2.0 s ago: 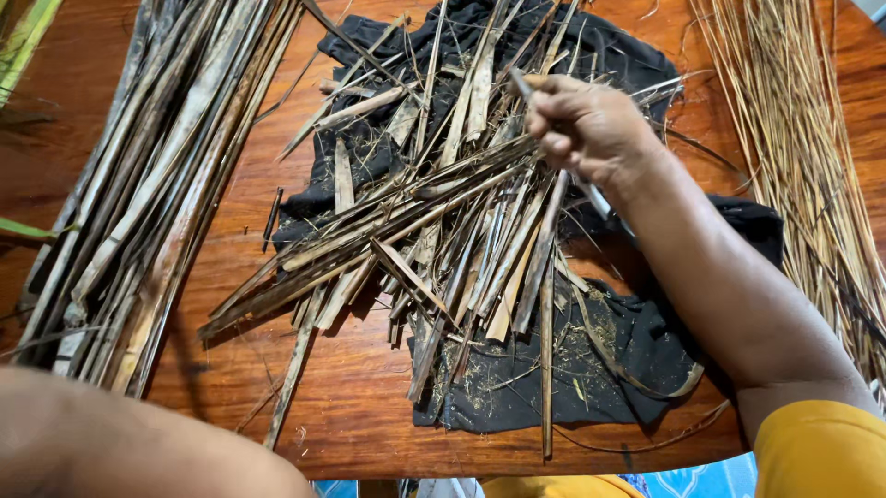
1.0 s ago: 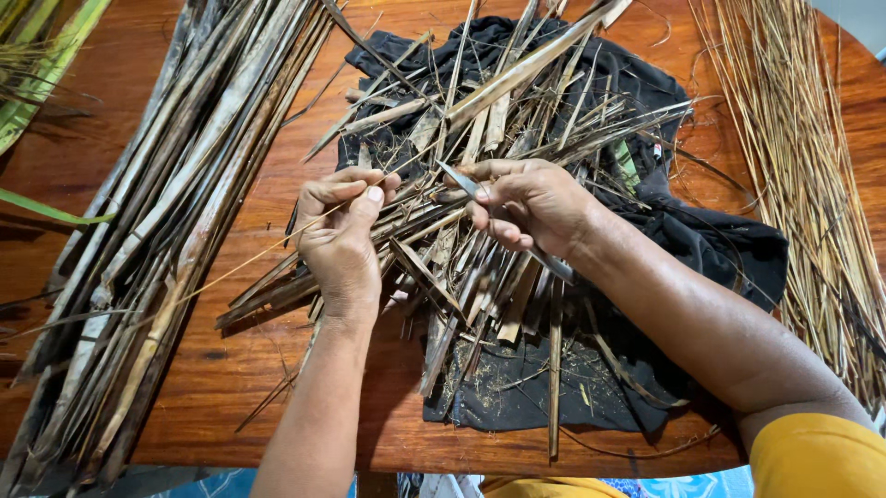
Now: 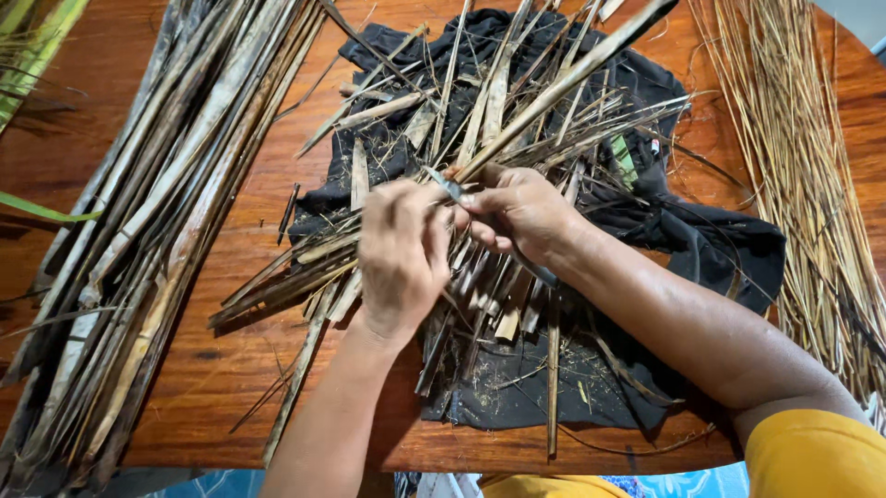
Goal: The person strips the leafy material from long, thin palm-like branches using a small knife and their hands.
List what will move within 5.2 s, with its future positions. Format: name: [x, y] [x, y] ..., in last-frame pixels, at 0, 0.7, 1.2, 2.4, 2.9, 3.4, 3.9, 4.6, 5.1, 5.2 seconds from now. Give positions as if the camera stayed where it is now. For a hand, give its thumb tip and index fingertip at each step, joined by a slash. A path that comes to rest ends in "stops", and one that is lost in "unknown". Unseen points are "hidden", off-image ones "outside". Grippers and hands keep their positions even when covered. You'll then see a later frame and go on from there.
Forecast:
small knife with dark handle: [509, 238] [559, 207] [659, 155] [574, 201] [518, 243] [546, 215] [556, 211] [622, 175] [549, 215] [585, 198]
dried palm leaflet with thin golden midrib: [446, 190] [447, 215] [378, 208] [455, 217] [434, 219] [446, 221] [444, 217] [418, 219] [432, 204] [430, 203]
left hand: [441, 206]/[444, 193] [430, 224]/[438, 222] [321, 197]/[327, 195] [444, 228]/[450, 233] [427, 217]/[440, 213] [441, 225]/[447, 222] [436, 221]/[441, 219] [413, 225]/[417, 219] [429, 218]/[432, 214] [424, 216]/[428, 215]
right hand: [466, 202]/[458, 186] [525, 149]/[515, 137] [664, 92]/[646, 71] [531, 133]/[515, 115] [468, 200]/[447, 193] [501, 160]/[484, 149] [515, 161]/[499, 154] [586, 94]/[584, 86] [500, 160]/[482, 156] [534, 119]/[534, 128]

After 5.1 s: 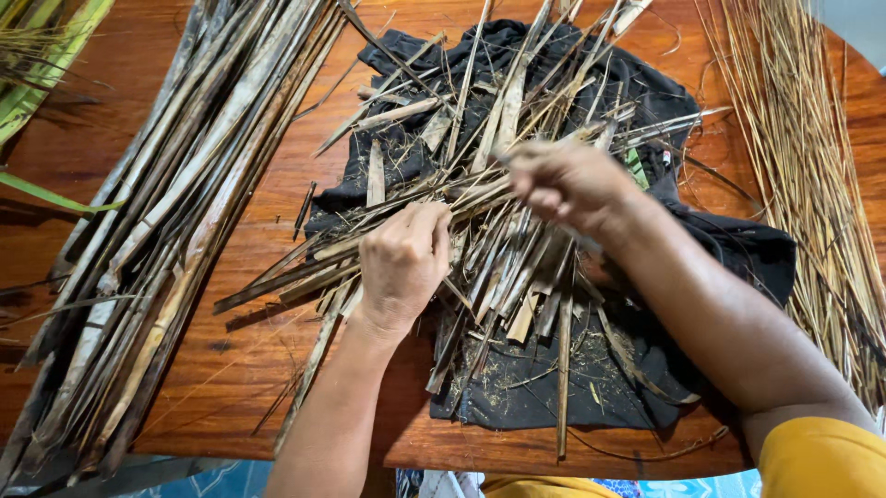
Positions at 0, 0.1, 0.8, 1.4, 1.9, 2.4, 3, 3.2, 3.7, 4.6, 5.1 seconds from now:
small knife with dark handle: [561, 219] [597, 203] [555, 224] [514, 252] [582, 207] [561, 219] [527, 239] [585, 203] [591, 193] [530, 227] [547, 271]
dried palm leaflet with thin golden midrib: [446, 205] [444, 204] [429, 216] [425, 227] [419, 211] [433, 217] [428, 229] [424, 222] [424, 214] [374, 194] [428, 197]
left hand: [442, 218]/[445, 215] [438, 216]/[441, 216] [438, 214]/[443, 213] [444, 214]/[441, 215] [419, 211]/[419, 210] [448, 215]/[446, 213] [449, 213]/[447, 220] [441, 215]/[439, 221] [436, 214]/[435, 210] [379, 187]/[378, 184] [431, 202]/[435, 203]
right hand: [515, 164]/[496, 159] [549, 125]/[548, 134] [514, 167]/[501, 162] [472, 213]/[456, 201] [547, 139]/[527, 121] [518, 159]/[505, 149] [491, 197]/[481, 196] [553, 142]/[536, 123] [561, 121]/[551, 118] [490, 196]/[487, 190] [491, 177]/[468, 175]

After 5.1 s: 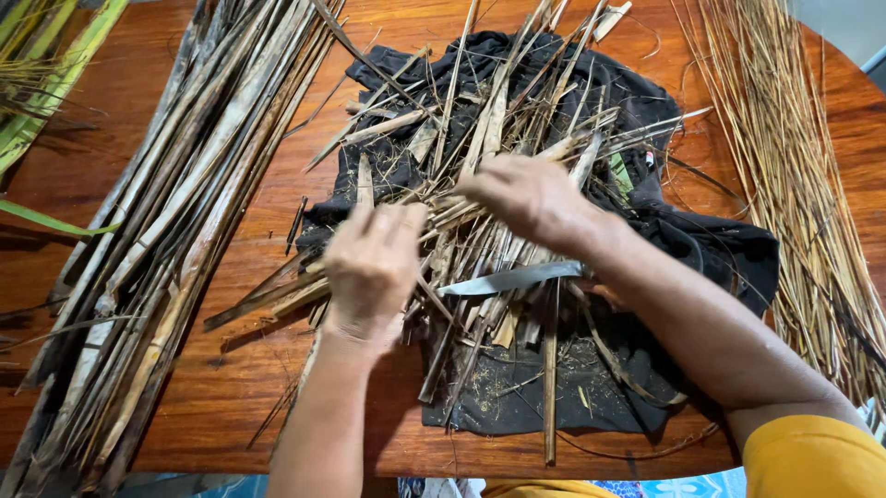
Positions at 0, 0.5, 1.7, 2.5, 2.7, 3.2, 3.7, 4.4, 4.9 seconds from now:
left hand: [419, 213]/[422, 213] [377, 190]/[391, 190] [232, 246]/[197, 255] [203, 244]/[163, 265] [190, 264]/[168, 261] [221, 249]/[196, 251] [175, 198]/[165, 198] [182, 221]/[184, 220] [182, 219]/[189, 219]
right hand: [476, 186]/[453, 185] [471, 157]/[487, 190] [860, 193]/[854, 206] [512, 162]/[516, 175] [506, 208]/[511, 223] [494, 284]/[486, 270] [485, 273]/[474, 272] [479, 290]/[491, 274] [485, 279]/[482, 278]

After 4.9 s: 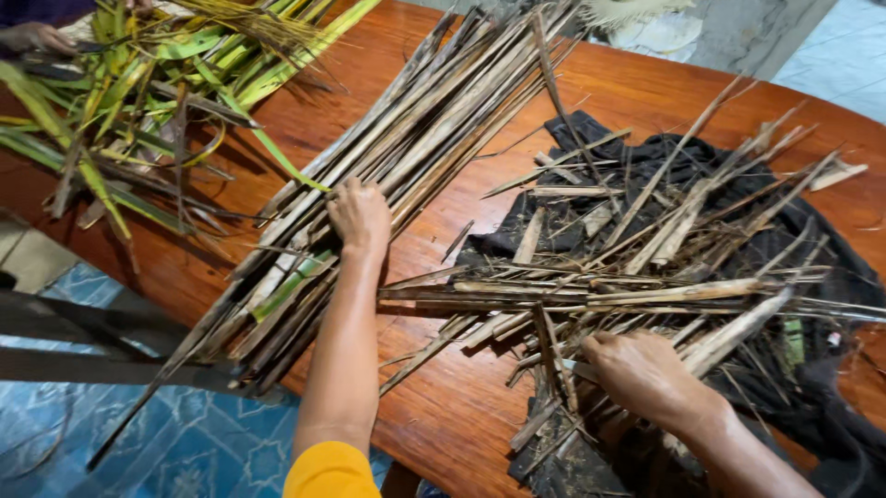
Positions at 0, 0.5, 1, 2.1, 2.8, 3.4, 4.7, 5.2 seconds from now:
small knife with dark handle: [630, 383] [630, 383] [630, 383] [641, 375] [711, 361] [671, 360] [696, 357] [665, 363]
dark brown dried palm leaflet: hidden hidden [462, 122] [632, 171] [587, 237] [661, 277] [699, 265] [693, 269]
left hand: [369, 193]/[371, 194] [375, 196]/[375, 195] [379, 174]/[373, 169] [570, 249]/[575, 254] [576, 247]/[584, 252] [622, 295]/[631, 312] [617, 307]/[637, 316] [615, 308]/[625, 314]
right hand: [603, 364]/[600, 361] [570, 372]/[591, 359] [584, 374]/[591, 361] [623, 377]/[600, 347] [685, 320]/[678, 311] [656, 314]/[636, 289] [670, 309]/[656, 300] [638, 321]/[634, 296]

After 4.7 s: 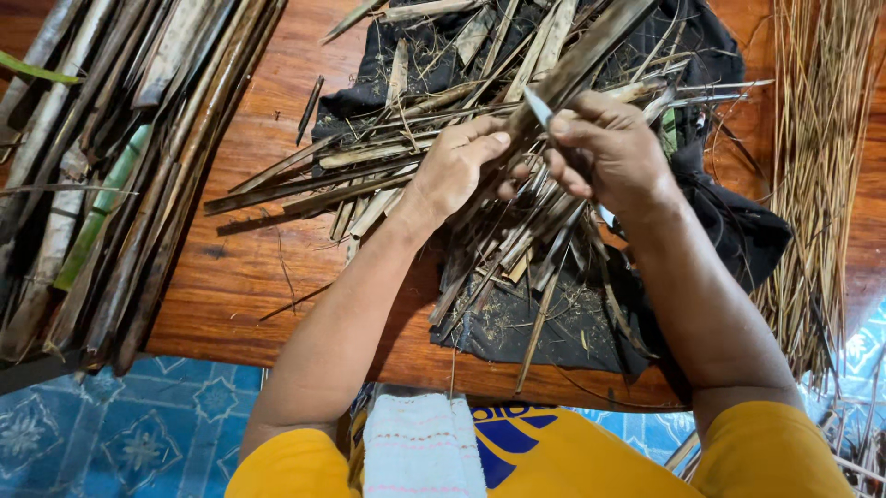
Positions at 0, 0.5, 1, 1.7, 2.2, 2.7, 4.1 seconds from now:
small knife with dark handle: [584, 173] [555, 188] [581, 203] [564, 187] [582, 196] [646, 125] [716, 139]
dark brown dried palm leaflet: [579, 62] [573, 69] [630, 75] [611, 72] [633, 65] [620, 77] [533, 21]
left hand: [501, 140]/[523, 144] [499, 142]/[511, 146] [512, 165]/[519, 178] [517, 151]/[540, 167] [520, 180]/[523, 196] [500, 166]/[504, 189] [296, 87]/[299, 99]
right hand: [554, 126]/[538, 119] [523, 150]/[515, 121] [558, 167]/[535, 146] [537, 159]/[526, 136] [553, 163]/[546, 164] [655, 65]/[641, 60] [758, 59]/[761, 31]

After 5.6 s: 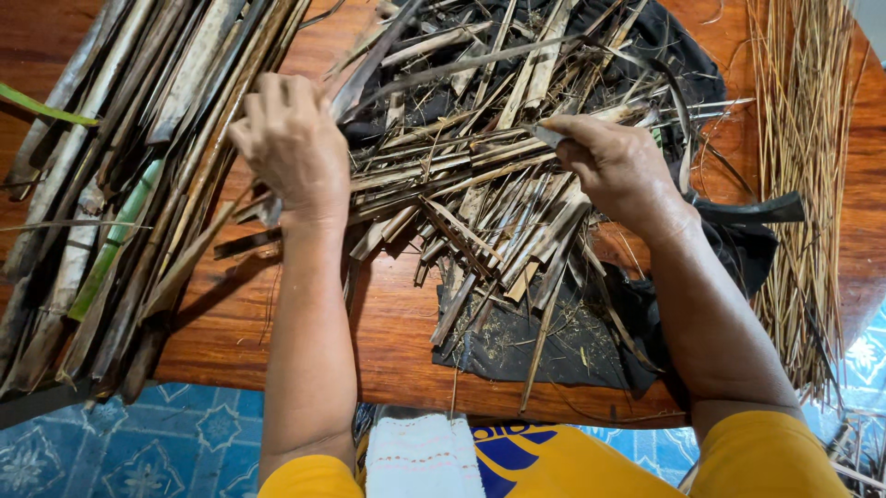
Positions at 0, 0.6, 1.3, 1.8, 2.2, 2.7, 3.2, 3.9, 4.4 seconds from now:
small knife with dark handle: [616, 180] [606, 191] [664, 161] [600, 204] [580, 216] [653, 176] [579, 212] [601, 197] [664, 174]
dark brown dried palm leaflet: [443, 76] [607, 94] [651, 66] [618, 82] [586, 93] [613, 102] [585, 104] [616, 98] [656, 84]
left hand: [326, 94]/[307, 88] [507, 165]/[516, 151] [505, 178]/[493, 174] [512, 188]/[513, 173] [510, 187]/[510, 180] [503, 204]/[502, 202] [496, 180]/[500, 186] [496, 180]/[499, 186] [492, 183]/[502, 193]
right hand: [566, 149]/[544, 120] [590, 120]/[571, 127] [679, 71]/[682, 53] [566, 141]/[554, 122] [536, 168]/[524, 157] [638, 94]/[634, 85] [535, 172]/[527, 162] [573, 136]/[549, 122] [645, 99]/[623, 90]

